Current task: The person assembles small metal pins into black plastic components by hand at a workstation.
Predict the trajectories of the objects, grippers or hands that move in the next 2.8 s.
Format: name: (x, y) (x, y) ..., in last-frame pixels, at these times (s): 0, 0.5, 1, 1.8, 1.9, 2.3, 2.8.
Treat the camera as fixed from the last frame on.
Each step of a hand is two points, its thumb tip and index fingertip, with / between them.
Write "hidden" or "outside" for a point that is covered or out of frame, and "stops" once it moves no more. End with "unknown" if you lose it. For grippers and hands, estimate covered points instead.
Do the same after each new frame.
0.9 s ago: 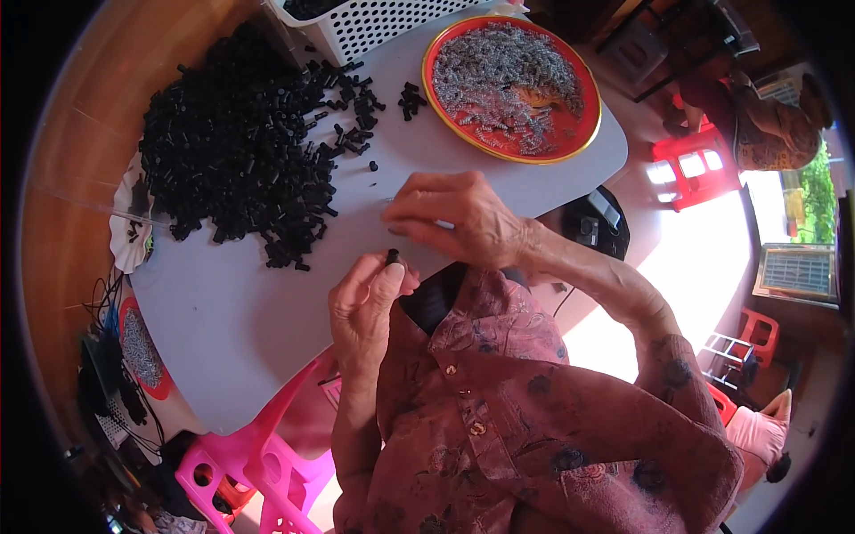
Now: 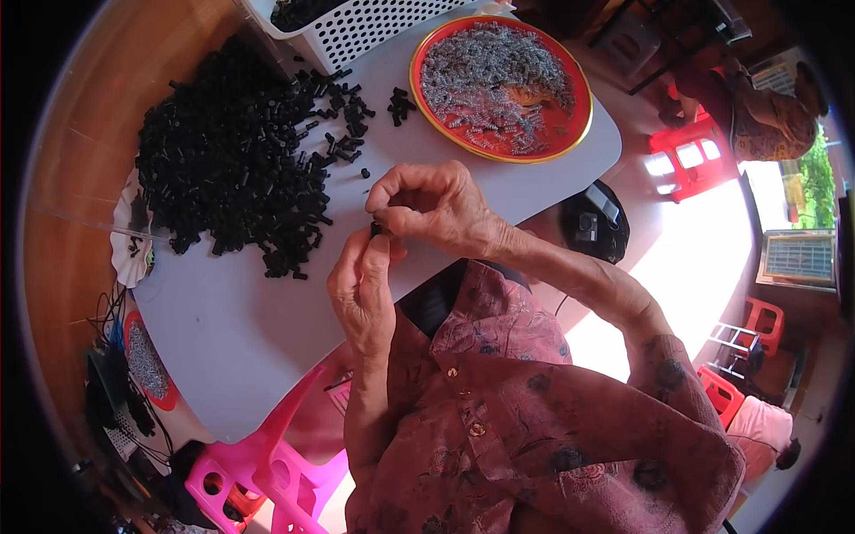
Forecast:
small black plastic cap: (365, 172) (365, 172) (374, 202) (383, 219) stops
right hand: (384, 221)/(374, 216) (388, 181)/(379, 168) (381, 206)/(373, 203) (387, 213)/(374, 205) (386, 216)/(374, 208) (389, 220)/(381, 216) (390, 210)/(377, 209)

